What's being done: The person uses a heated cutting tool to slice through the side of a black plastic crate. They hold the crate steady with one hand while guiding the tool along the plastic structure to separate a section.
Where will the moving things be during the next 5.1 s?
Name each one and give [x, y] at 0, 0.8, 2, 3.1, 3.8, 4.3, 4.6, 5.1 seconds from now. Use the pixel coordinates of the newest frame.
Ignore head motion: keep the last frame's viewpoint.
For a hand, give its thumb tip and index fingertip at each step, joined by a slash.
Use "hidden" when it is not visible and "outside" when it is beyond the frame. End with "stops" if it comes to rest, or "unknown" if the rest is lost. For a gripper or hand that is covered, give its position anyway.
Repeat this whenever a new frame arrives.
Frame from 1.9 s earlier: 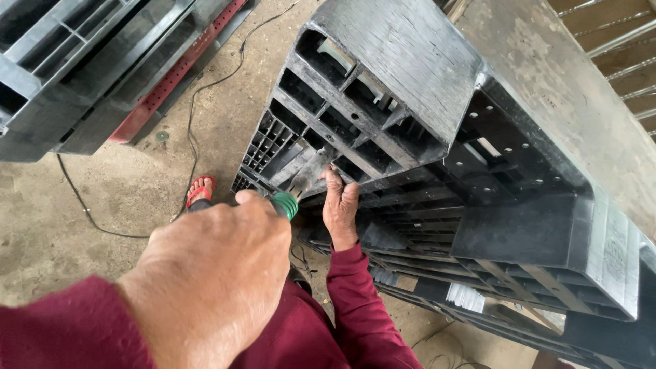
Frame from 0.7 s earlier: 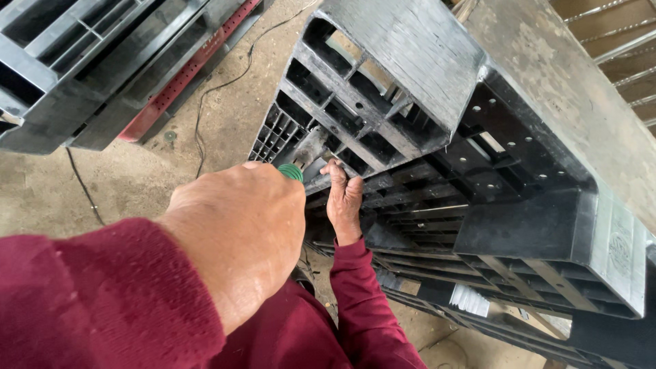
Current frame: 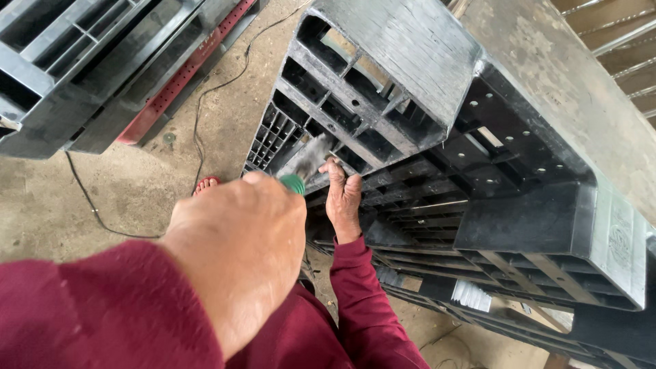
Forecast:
green-handled heated cutting tool: [294, 181] [235, 270] [304, 251] [300, 205] [287, 225] [238, 211] [217, 200] [194, 185]
black plastic crate (pallet section): [354, 103] [352, 122] [336, 116] [343, 126] [345, 123] [347, 132] [347, 136] [343, 137]
left hand: [269, 256]/[254, 241] [208, 323]/[203, 268] [276, 126]/[260, 96] [270, 135]/[266, 112] [268, 126]/[265, 103] [266, 132]/[266, 110] [264, 136]/[267, 109] [265, 138]/[269, 112]
right hand: [332, 166]/[331, 170] [334, 235]/[336, 224] [287, 275]/[311, 271] [290, 238]/[316, 221] [269, 259]/[288, 252] [211, 238]/[223, 244] [187, 217]/[195, 223] [165, 201]/[164, 201]

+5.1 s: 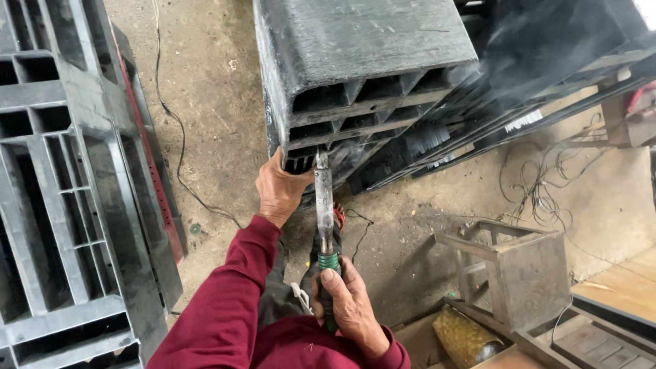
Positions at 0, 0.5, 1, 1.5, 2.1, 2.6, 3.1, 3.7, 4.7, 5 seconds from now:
green-handled heated cutting tool: [326, 243] [328, 247] [334, 243] [384, 246] [388, 207] [379, 215] [368, 225] [341, 226] [337, 241] [343, 251]
black plastic crate (pallet section): [354, 105] [348, 108] [344, 102] [336, 104] [335, 93] [328, 93] [327, 104] [345, 112] [338, 108] [323, 109]
left hand: [319, 166]/[300, 148] [319, 168]/[300, 148] [316, 166]/[300, 150] [300, 170]/[267, 154] [296, 166]/[260, 162] [293, 164]/[258, 166] [299, 169]/[280, 155] [308, 167]/[296, 154] [303, 165]/[293, 149] [300, 165]/[288, 150]
right hand: [328, 269]/[321, 269] [333, 271]/[319, 273] [342, 267]/[327, 270] [396, 280]/[388, 269] [407, 232]/[393, 231] [399, 239]/[385, 241] [393, 248]/[374, 258] [362, 253]/[333, 262] [357, 267]/[329, 276] [353, 285]/[327, 280]

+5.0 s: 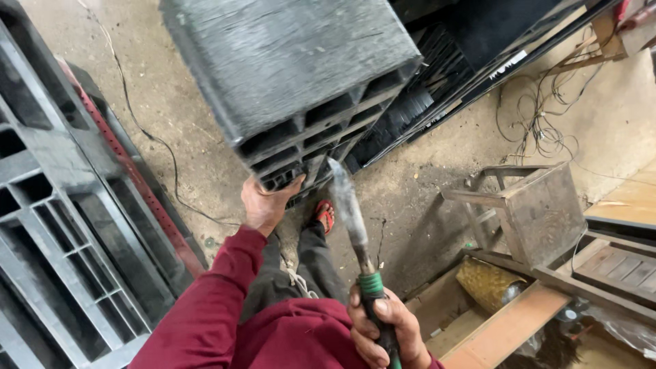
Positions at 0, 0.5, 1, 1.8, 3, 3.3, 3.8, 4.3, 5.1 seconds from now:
green-handled heated cutting tool: [366, 266] [358, 250] [369, 235] [363, 223] [378, 232] [382, 233] [367, 225] [364, 232] [332, 228]
black plastic crate (pallet section): [308, 115] [292, 114] [296, 115] [306, 111] [310, 113] [310, 112] [311, 111] [301, 109] [282, 92]
left hand: [303, 180]/[287, 167] [299, 182]/[286, 171] [298, 180]/[285, 167] [297, 174]/[284, 161] [300, 174]/[285, 156] [300, 175]/[288, 157] [300, 175]/[289, 159] [295, 172]/[279, 155] [293, 165]/[275, 149]
right hand: [384, 303]/[359, 299] [378, 275]/[352, 282] [388, 266]/[376, 263] [384, 243]/[373, 253] [399, 256]/[386, 262] [403, 254]/[389, 260] [387, 240]/[371, 240] [381, 254]/[363, 252] [342, 257]/[331, 239]

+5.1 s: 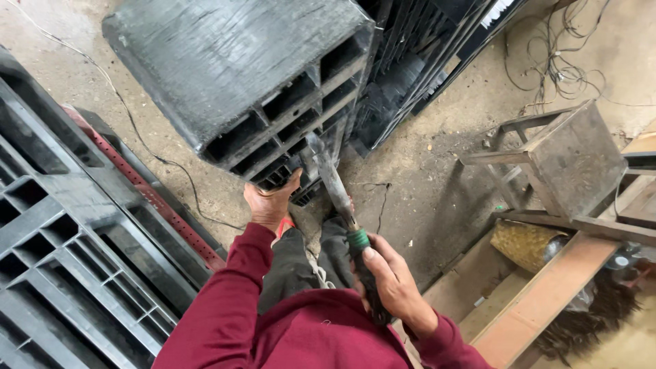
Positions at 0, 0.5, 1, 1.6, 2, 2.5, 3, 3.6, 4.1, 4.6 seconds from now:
green-handled heated cutting tool: [352, 225] [338, 209] [338, 220] [355, 194] [359, 170] [358, 178] [362, 183] [365, 180] [387, 221] [487, 242]
black plastic crate (pallet section): [272, 108] [258, 102] [241, 104] [252, 94] [264, 96] [251, 103] [255, 98] [260, 92] [222, 98] [244, 169]
left hand: [301, 174]/[281, 163] [294, 178]/[285, 168] [288, 177]/[279, 168] [289, 172]/[273, 160] [291, 170]/[277, 163] [284, 171]/[271, 163] [287, 171]/[272, 161] [290, 171]/[271, 163] [281, 176]/[262, 167] [388, 251]/[384, 238]
right hand: [368, 252]/[354, 237] [352, 227]/[338, 213] [351, 246]/[337, 236] [379, 227]/[369, 196] [374, 197]/[371, 146] [376, 197]/[371, 156] [378, 203]/[373, 165] [376, 197]/[370, 170] [415, 256]/[400, 215] [485, 280]/[485, 252]

